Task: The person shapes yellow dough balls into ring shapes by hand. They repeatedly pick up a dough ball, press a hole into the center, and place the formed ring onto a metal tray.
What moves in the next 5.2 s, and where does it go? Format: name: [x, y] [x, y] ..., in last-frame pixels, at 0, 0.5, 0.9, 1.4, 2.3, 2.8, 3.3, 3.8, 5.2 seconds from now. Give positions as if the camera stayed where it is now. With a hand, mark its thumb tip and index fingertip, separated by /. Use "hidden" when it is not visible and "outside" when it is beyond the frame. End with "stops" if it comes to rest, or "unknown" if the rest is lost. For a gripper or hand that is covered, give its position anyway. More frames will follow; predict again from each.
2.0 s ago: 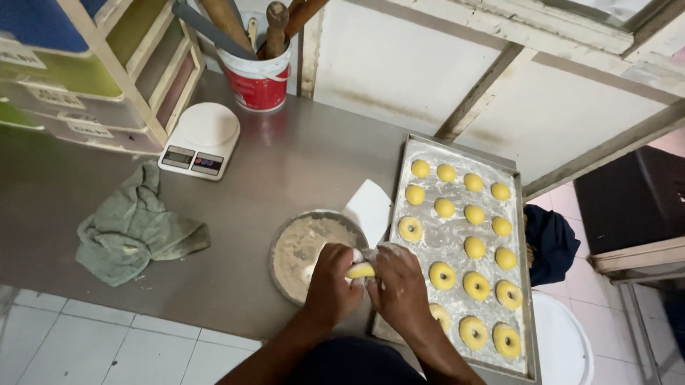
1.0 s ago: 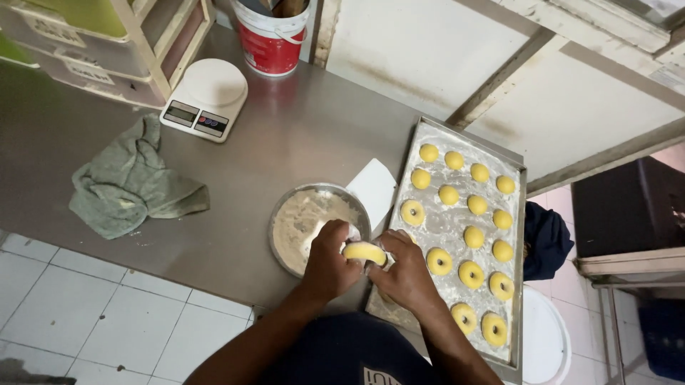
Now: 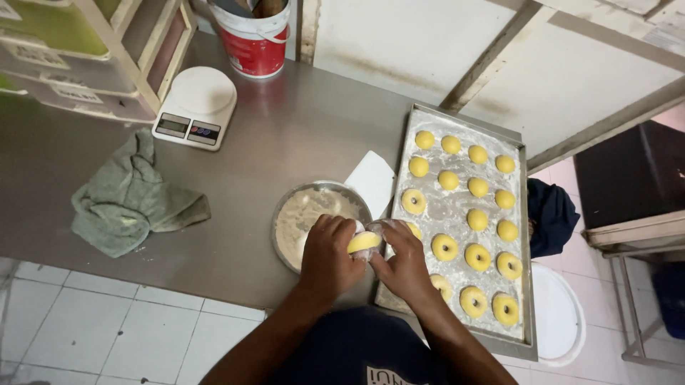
yellow dough ring: [364, 242] [361, 243] [360, 242] [364, 238] [360, 236] [346, 258] [378, 245] [371, 254] [454, 215]
left hand: [359, 256]/[355, 238] [351, 252]/[349, 235] [348, 247]/[347, 232] [349, 250]/[346, 228] [365, 243]/[365, 221] [329, 246]/[328, 241] [382, 232]/[379, 223] [362, 265]/[360, 236] [460, 195]/[454, 194]
right hand: [368, 245]/[369, 231] [363, 253]/[366, 236] [366, 254]/[371, 240] [370, 245]/[373, 227] [370, 246]/[374, 228] [360, 259]/[354, 250] [377, 249]/[377, 241] [370, 269]/[374, 236] [462, 223]/[460, 212]

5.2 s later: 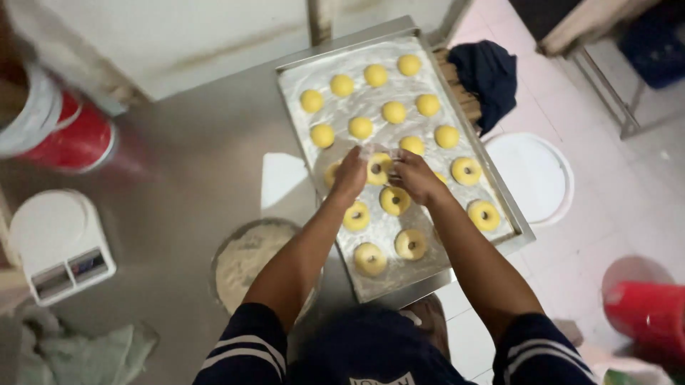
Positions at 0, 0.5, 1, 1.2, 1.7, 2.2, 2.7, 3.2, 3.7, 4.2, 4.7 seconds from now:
yellow dough piece: [412, 147] [412, 147] [412, 147] [412, 147] [412, 147] [411, 146] [405, 147] [405, 147] [405, 152] [291, 267] [254, 262]
left hand: [369, 148]/[367, 145] [372, 142]/[371, 145] [362, 143]/[363, 141] [357, 153]/[349, 150] [232, 318]/[210, 311] [260, 349]/[235, 359] [257, 354]/[238, 364] [284, 363]/[253, 365] [324, 367]/[289, 361] [230, 370]/[201, 365] [150, 372]/[131, 360]
right hand: [392, 168]/[385, 157] [389, 166]/[383, 160] [392, 163]/[387, 146] [395, 168]/[392, 150] [423, 181]/[430, 150] [425, 157]/[421, 129] [408, 159]/[415, 161] [406, 162]/[414, 157] [432, 148]/[416, 154] [298, 277]/[296, 268] [256, 275]/[257, 259]

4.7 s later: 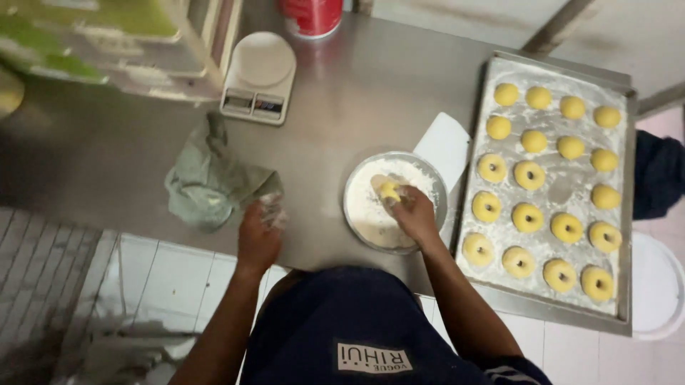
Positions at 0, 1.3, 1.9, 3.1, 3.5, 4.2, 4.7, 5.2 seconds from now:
yellow dough piece: [390, 191] [416, 209] [446, 206] [426, 231] [421, 212] [414, 213] [418, 214] [419, 220]
left hand: [286, 215]/[275, 197] [400, 205]/[407, 187] [454, 238]/[454, 185] [415, 240]/[411, 228] [413, 228]/[418, 183] [400, 221]/[393, 212] [406, 223]/[400, 209] [404, 234]/[401, 194]
right hand: [390, 202]/[395, 191] [434, 222]/[426, 206] [461, 224]/[454, 210] [435, 235]/[436, 228] [418, 221]/[427, 195] [417, 222]/[421, 207] [424, 223]/[429, 208] [424, 227]/[434, 203]

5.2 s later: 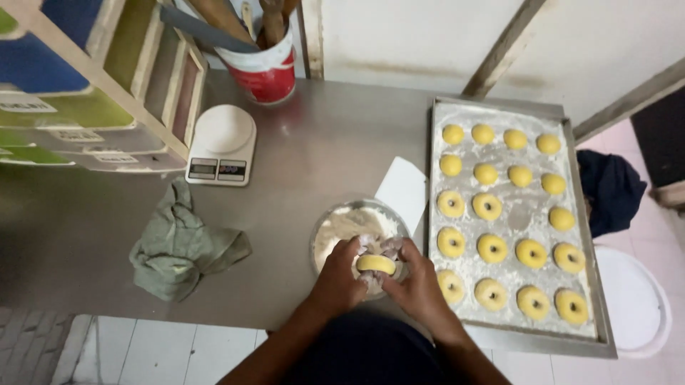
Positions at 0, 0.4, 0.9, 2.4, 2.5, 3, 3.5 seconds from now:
yellow dough piece: [376, 264] [376, 272] [376, 268] [371, 276] [373, 276] [373, 281] [373, 275]
left hand: [363, 279]/[358, 239] [366, 284]/[367, 260] [364, 279]/[359, 266] [362, 285]/[360, 273] [361, 282]/[359, 271] [364, 272]/[357, 277] [367, 280]/[363, 267]
right hand: [377, 271]/[384, 247] [372, 284]/[381, 262] [379, 276]/[382, 259] [380, 287]/[379, 270] [382, 287]/[380, 274] [378, 286]/[383, 272] [380, 281]/[378, 262]

